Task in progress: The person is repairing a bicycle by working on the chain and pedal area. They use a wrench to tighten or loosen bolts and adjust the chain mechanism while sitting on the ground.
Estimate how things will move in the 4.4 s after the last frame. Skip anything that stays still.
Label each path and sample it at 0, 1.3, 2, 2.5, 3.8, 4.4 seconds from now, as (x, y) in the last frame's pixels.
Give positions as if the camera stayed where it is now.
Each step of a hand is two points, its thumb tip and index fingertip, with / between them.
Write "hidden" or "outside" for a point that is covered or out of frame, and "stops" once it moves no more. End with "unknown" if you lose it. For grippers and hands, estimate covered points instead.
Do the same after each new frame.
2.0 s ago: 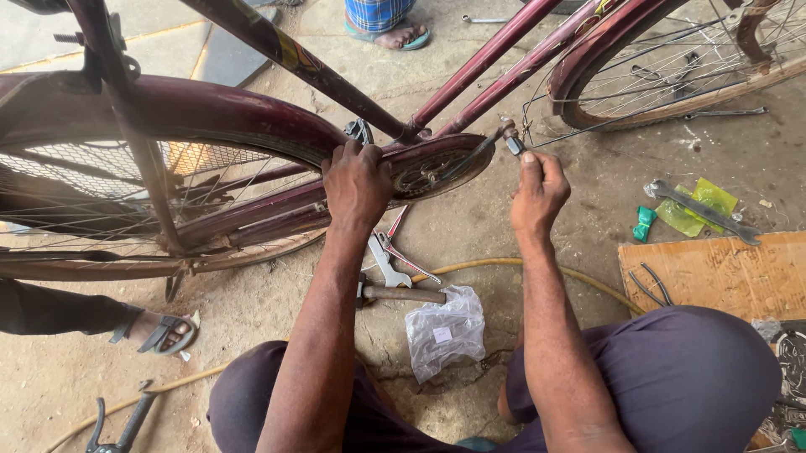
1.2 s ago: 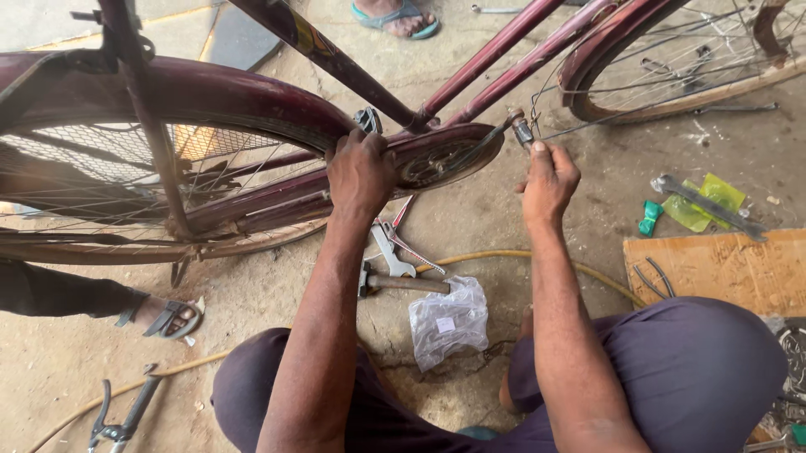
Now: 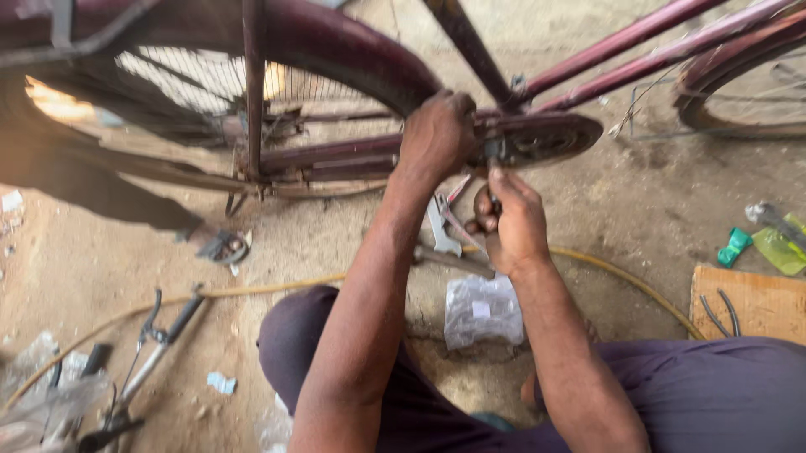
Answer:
bicycle crank with bare metal pedal spindle: (495, 154) (469, 199) (451, 209) (445, 210) (438, 224) (439, 229)
left hand: (469, 118)/(468, 115) (472, 141)/(472, 134) (482, 153)/(475, 142) (472, 145)/(466, 131) (442, 161)/(448, 159) (457, 147)/(459, 148)
right hand: (493, 169)/(482, 180) (468, 172)/(467, 189) (448, 188)/(450, 203) (441, 191)/(433, 201) (432, 199)/(425, 208) (429, 204)/(422, 209)

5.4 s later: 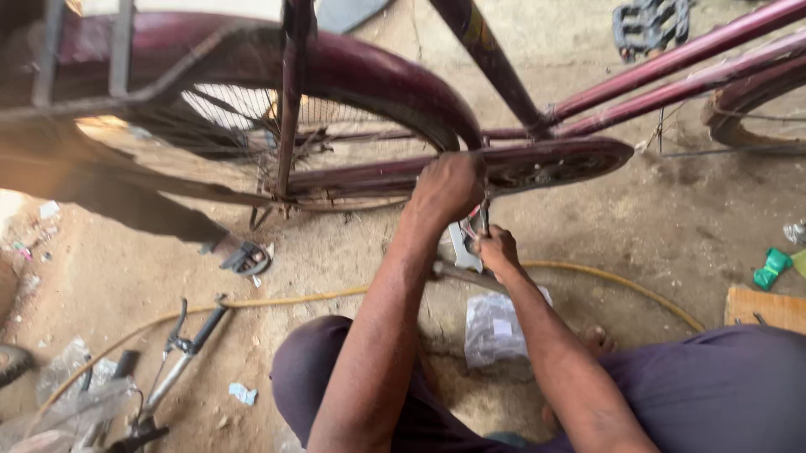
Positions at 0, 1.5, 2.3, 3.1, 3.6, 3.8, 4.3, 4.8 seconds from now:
bicycle crank with bare metal pedal spindle: (484, 221) (628, 185) (649, 173) (661, 169) (659, 159) stops
left hand: (473, 175)/(477, 177) (522, 142)/(510, 131) (525, 134)/(522, 123) (537, 134)/(533, 120) (539, 141)/(532, 118) (540, 140)/(530, 121) (543, 148)/(535, 116) (547, 156)/(536, 128)
right hand: (472, 227)/(468, 226) (618, 195)/(635, 181) (649, 193)/(666, 169) (655, 189)/(668, 166) (661, 183)/(672, 153) (658, 186)/(672, 158) (656, 179)/(675, 153) (657, 184)/(679, 156)

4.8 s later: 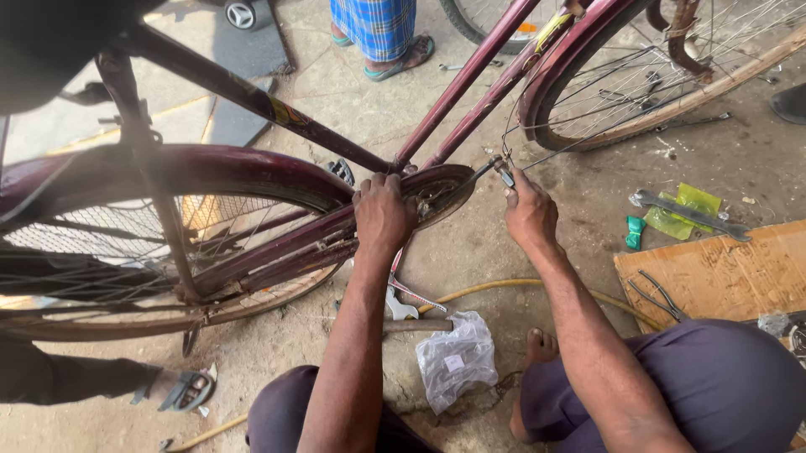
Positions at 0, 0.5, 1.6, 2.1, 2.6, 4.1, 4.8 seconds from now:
bicycle crank with bare metal pedal spindle: (505, 175) (503, 172) (496, 165) (500, 166) (502, 165) (476, 167) (483, 162)
left hand: (414, 201)/(398, 182) (416, 202)/(403, 176) (415, 199)/(405, 170) (415, 199)/(402, 174) (412, 193)/(404, 174) (407, 215)/(400, 172) (402, 197)/(407, 163)
right hand: (512, 196)/(517, 170) (508, 190)/(513, 165) (503, 184)/(508, 162) (505, 185)/(508, 163) (509, 189)/(515, 168) (491, 170)/(478, 149) (490, 172)/(483, 141)

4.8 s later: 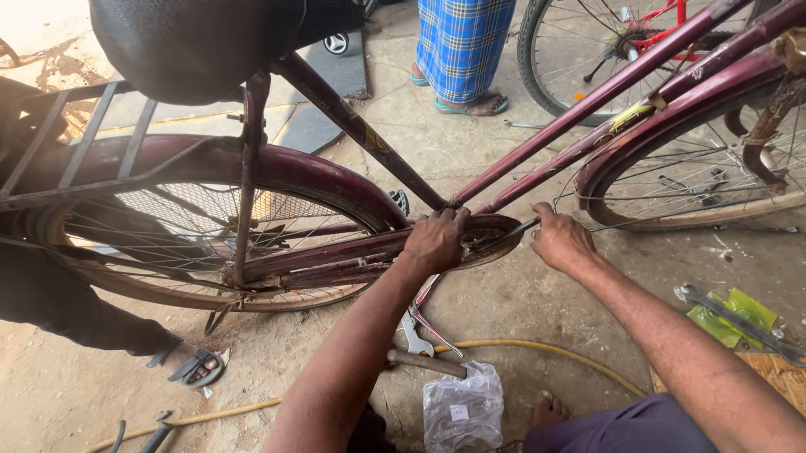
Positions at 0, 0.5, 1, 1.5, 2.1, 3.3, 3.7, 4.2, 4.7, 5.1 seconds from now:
left hand: (452, 238)/(463, 207) (448, 236)/(460, 208) (451, 232)/(456, 217) (451, 231)/(450, 217) (454, 232)/(450, 218) (453, 231)/(459, 212) (448, 229)/(450, 220) (447, 238)/(452, 219) (447, 235)/(453, 218) (453, 230)/(461, 213)

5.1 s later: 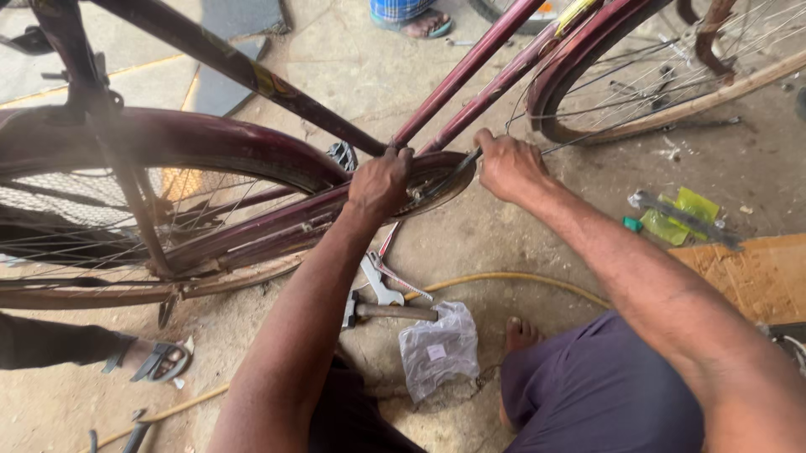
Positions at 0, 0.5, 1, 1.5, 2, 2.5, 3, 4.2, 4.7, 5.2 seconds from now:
bicycle crank with bare metal pedal spindle: (479, 154) (478, 156) (479, 152) (478, 151) (476, 152) (477, 150) (479, 150) (487, 145) (490, 149) (501, 165)
left hand: (398, 173)/(404, 153) (406, 160)/(401, 161) (398, 170)/(406, 153) (382, 175)/(382, 165) (389, 175)/(382, 164) (387, 180)/(383, 167) (388, 181)/(383, 170) (387, 172)/(381, 170) (386, 173)/(385, 162) (383, 176)/(385, 163)
right hand: (496, 156)/(484, 137) (489, 157)/(478, 138) (494, 164)/(484, 144) (491, 159)/(482, 139) (486, 160)/(481, 140) (490, 159)/(481, 138) (489, 160)/(487, 134) (489, 173)/(503, 159) (492, 169)/(501, 167) (493, 153)/(509, 138)

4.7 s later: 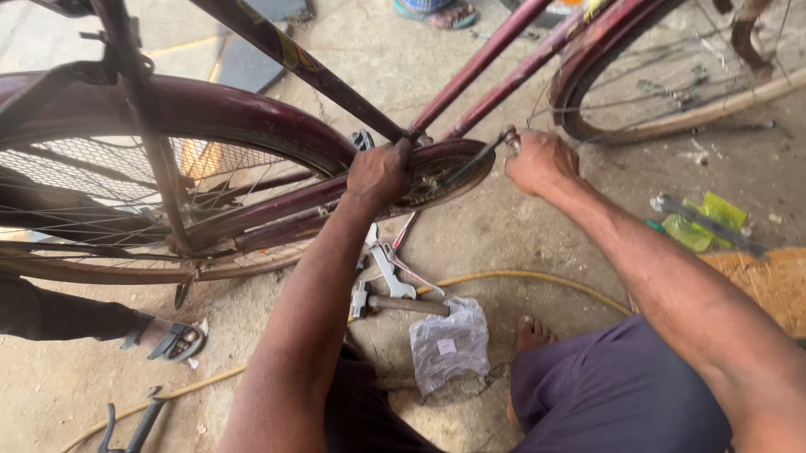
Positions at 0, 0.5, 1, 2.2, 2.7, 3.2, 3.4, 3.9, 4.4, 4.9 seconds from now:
bicycle crank with bare metal pedal spindle: (511, 140) (521, 156) stops
right hand: (512, 161)/(522, 159) (514, 143)/(531, 129) (537, 142)/(536, 131) (513, 153)/(515, 136) (533, 164)/(527, 176) (525, 150)/(521, 139) (523, 142)/(519, 137) (515, 137)/(510, 127) (516, 150)/(516, 134) (530, 158)/(529, 142)

